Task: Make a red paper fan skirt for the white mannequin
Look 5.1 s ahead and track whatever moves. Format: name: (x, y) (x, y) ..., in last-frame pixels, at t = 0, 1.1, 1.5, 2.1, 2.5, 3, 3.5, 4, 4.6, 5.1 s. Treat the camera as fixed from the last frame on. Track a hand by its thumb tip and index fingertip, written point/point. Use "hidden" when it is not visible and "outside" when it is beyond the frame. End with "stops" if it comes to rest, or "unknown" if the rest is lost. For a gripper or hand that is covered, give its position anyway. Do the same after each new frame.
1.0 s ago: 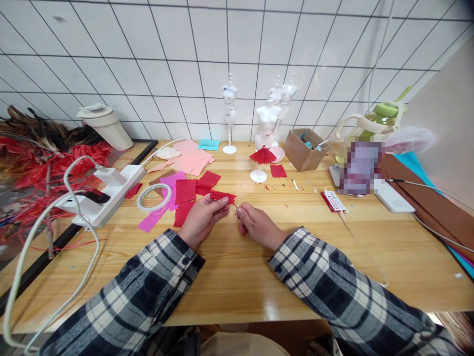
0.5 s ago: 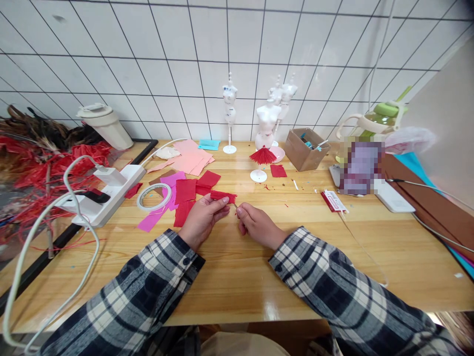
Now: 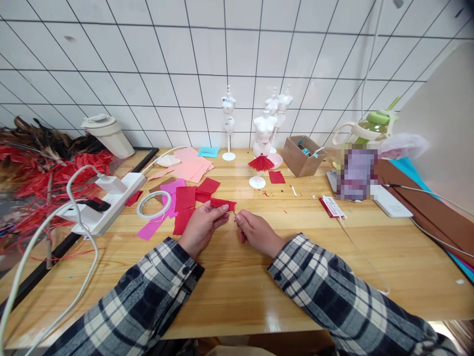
small black-handled thread snips: (236, 216) (236, 217) (236, 218) (235, 218) (234, 218) (234, 220) (234, 220) (233, 219) (233, 221) (265, 194)
right hand: (236, 216)/(240, 229) (235, 219)/(241, 230) (236, 217)/(241, 232) (235, 217)/(241, 232) (235, 220)/(242, 233) (233, 222)/(242, 233) (235, 219)/(242, 233) (234, 221)/(242, 233) (232, 224)/(239, 234) (258, 200)/(260, 191)

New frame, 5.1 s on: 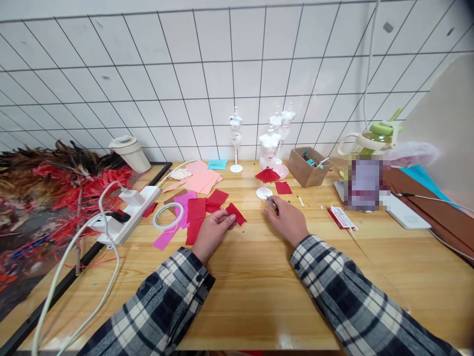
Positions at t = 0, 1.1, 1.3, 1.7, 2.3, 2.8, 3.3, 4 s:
red crepe paper strip: (236, 214) (226, 213) (229, 215) (240, 221) (229, 211) (241, 225) (244, 229) (223, 210)
small black-handled thread snips: (273, 205) (281, 196) (292, 198) (302, 201) stops
left hand: (238, 216)/(235, 219) (229, 214)/(224, 218) (233, 215)/(230, 219) (239, 221)/(239, 228) (228, 213)/(228, 217) (241, 225)/(237, 227) (243, 227)/(236, 225) (214, 206)/(213, 203)
right hand: (266, 210)/(268, 202) (282, 201)/(280, 194) (298, 202)/(292, 188) (260, 208)/(255, 207) (252, 233)/(242, 226) (241, 229)/(242, 227) (246, 230)/(247, 231) (241, 250)/(231, 228)

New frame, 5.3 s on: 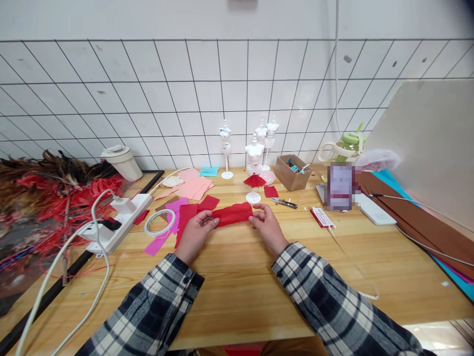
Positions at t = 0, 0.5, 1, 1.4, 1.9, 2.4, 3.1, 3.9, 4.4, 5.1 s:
red crepe paper strip: (233, 214) (238, 225) (232, 222) (235, 221) (234, 222) (234, 223) (235, 225) (233, 228) (234, 228) (236, 232)
left hand: (219, 219)/(216, 216) (237, 245)/(238, 241) (231, 240)/(231, 244) (234, 240)/(232, 243) (234, 237)/(233, 241) (234, 237)/(234, 241) (234, 238)/(233, 242) (235, 237)/(236, 239) stops
right hand: (249, 217)/(253, 208) (239, 239)/(239, 238) (238, 241)/(238, 238) (240, 237)/(238, 235) (240, 237)/(241, 240) (240, 236)/(242, 239) stops

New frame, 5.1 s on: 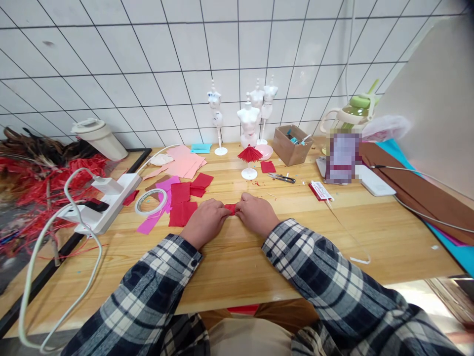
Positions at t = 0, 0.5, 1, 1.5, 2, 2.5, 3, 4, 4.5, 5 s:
red crepe paper strip: (230, 209) (232, 209) (233, 210) (233, 212) (233, 211) (234, 213) (220, 215) (225, 206) (227, 210) (224, 210)
left hand: (229, 214)/(231, 215) (229, 215)/(231, 216) (229, 214)/(234, 214) (229, 215)/(233, 216) (229, 215)/(236, 213) (230, 215)/(235, 214) (223, 200)/(220, 207) (230, 209)/(232, 203) (229, 210)/(229, 212) (226, 211)/(231, 214)
right hand: (236, 212)/(240, 214) (237, 212)/(240, 214) (237, 211)/(239, 213) (238, 211)/(239, 213) (238, 211)/(238, 213) (239, 212)/(240, 214) (231, 214)/(234, 214) (233, 208)/(236, 210) (232, 210)/(237, 213) (244, 202)/(244, 194)

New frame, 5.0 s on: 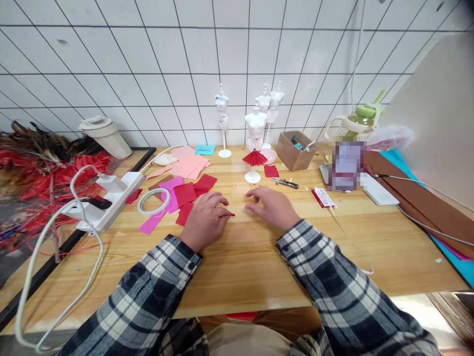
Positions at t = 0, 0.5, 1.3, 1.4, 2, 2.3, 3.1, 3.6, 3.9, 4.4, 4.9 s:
left hand: (229, 214)/(234, 216) (231, 215)/(234, 218) (231, 207)/(228, 207) (233, 208)/(229, 209) (231, 208)/(232, 207) (229, 205)/(228, 203) (228, 214)/(228, 215) (234, 214)/(235, 215) (232, 221)/(232, 224) (226, 211)/(225, 211) (228, 213)/(228, 214)
right hand: (248, 206)/(248, 198) (267, 197)/(267, 197) (228, 210)/(229, 212) (231, 208)/(233, 210) (233, 206)/(234, 211) (230, 211)/(232, 207) (234, 215)/(235, 216) (236, 212)/(234, 209) (235, 217)/(232, 217) (235, 212)/(232, 207) (235, 213)/(232, 213)

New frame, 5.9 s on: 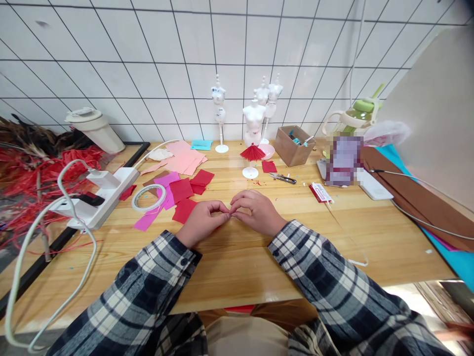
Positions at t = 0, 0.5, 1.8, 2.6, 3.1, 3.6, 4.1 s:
red crepe paper strip: (227, 213) (218, 220) (225, 216) (229, 220) (230, 210) (221, 211) (221, 212)
left hand: (233, 216)/(230, 217) (230, 214)/(228, 217) (236, 210)/(234, 214) (235, 217)/(235, 217) (229, 204)/(226, 206) (231, 210)/(229, 210) (229, 212)/(228, 212)
right hand: (233, 213)/(231, 213) (232, 219)/(228, 211) (233, 210)/(236, 210) (235, 205)/(236, 209) (235, 210)/(233, 207) (235, 209)/(231, 200) (234, 214)/(234, 213)

